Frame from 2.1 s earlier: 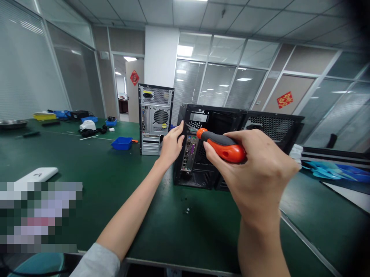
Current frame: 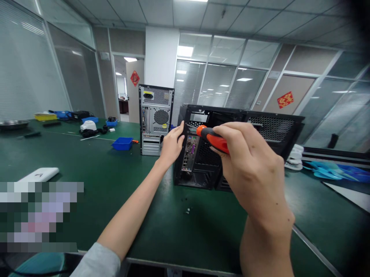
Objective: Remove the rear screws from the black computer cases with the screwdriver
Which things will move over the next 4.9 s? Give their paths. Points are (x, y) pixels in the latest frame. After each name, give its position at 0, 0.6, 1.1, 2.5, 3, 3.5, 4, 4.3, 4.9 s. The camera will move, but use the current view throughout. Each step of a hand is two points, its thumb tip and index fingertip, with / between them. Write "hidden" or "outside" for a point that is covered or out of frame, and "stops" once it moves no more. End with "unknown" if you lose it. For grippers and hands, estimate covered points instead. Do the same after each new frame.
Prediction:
orange and black screwdriver: (210, 136) (212, 138) (212, 139) (214, 138) (206, 141) stops
right hand: (223, 145)/(211, 133) (217, 145)/(210, 140) (212, 144)/(213, 139) (210, 140)/(217, 132) (218, 150)/(202, 141) (212, 149)/(197, 143) (215, 149)/(196, 141) (211, 148)/(194, 141) (204, 146)/(200, 137)

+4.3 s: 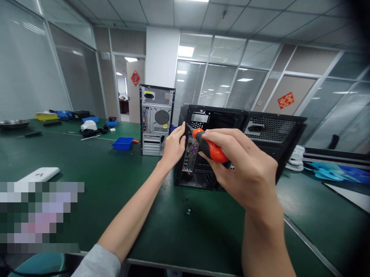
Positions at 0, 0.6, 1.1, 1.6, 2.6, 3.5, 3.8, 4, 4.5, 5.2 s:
orange and black screwdriver: (206, 142) (206, 142) (207, 142) (206, 142) (212, 138) (213, 136) (210, 136) (209, 136) (204, 136) (201, 137)
right hand: (214, 148)/(197, 142) (206, 146)/(203, 137) (202, 144)/(209, 137) (199, 143)/(208, 139) (211, 140)/(213, 122) (222, 145)/(207, 131) (221, 146)/(205, 136) (219, 146)/(203, 138) (211, 148)/(199, 141) (207, 151)/(194, 145)

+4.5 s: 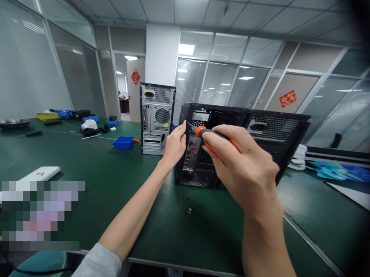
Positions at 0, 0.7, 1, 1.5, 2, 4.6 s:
right hand: (213, 147)/(200, 140) (209, 150)/(195, 143) (218, 150)/(197, 143) (213, 150)/(196, 144) (213, 147)/(191, 141) (203, 151)/(202, 131)

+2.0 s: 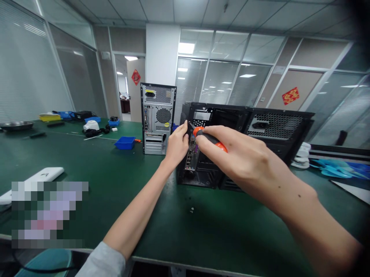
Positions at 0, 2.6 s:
right hand: (214, 146)/(193, 141) (205, 151)/(204, 130)

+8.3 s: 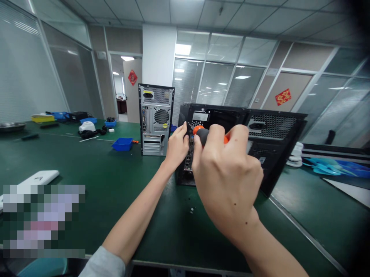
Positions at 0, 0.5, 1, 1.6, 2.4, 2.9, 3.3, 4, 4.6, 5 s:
orange and black screwdriver: (202, 134) (203, 134) (205, 135) (223, 134) (221, 184) (221, 182) (227, 181) (230, 181) (233, 184) (232, 186)
right hand: (206, 133)/(212, 144) (214, 132)/(212, 143) (211, 136)/(216, 142) (223, 135)/(236, 130) (235, 186)/(232, 178) (229, 184)/(232, 177) (235, 183)/(239, 178) (240, 185)/(244, 179) (245, 190)/(249, 183) (242, 193)/(249, 186)

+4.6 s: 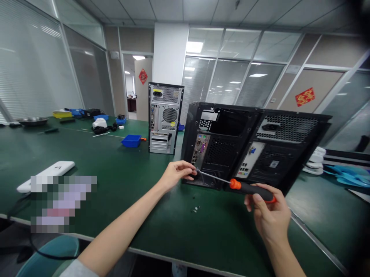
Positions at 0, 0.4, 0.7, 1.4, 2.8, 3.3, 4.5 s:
orange and black screwdriver: (240, 186) (238, 187) (238, 188) (233, 196) (219, 209) (196, 207) (194, 207)
left hand: (195, 170)/(194, 170) (196, 172)/(190, 169) (194, 171)/(190, 169) (190, 168)/(186, 168) (181, 171)/(184, 164) (179, 175)/(184, 164) (181, 175)/(184, 164)
right hand: (253, 193)/(257, 186) (249, 196)/(258, 188) (247, 198)/(258, 192) (239, 204)/(251, 204) (224, 216)/(228, 216) (200, 220)/(197, 222) (198, 222)/(194, 222)

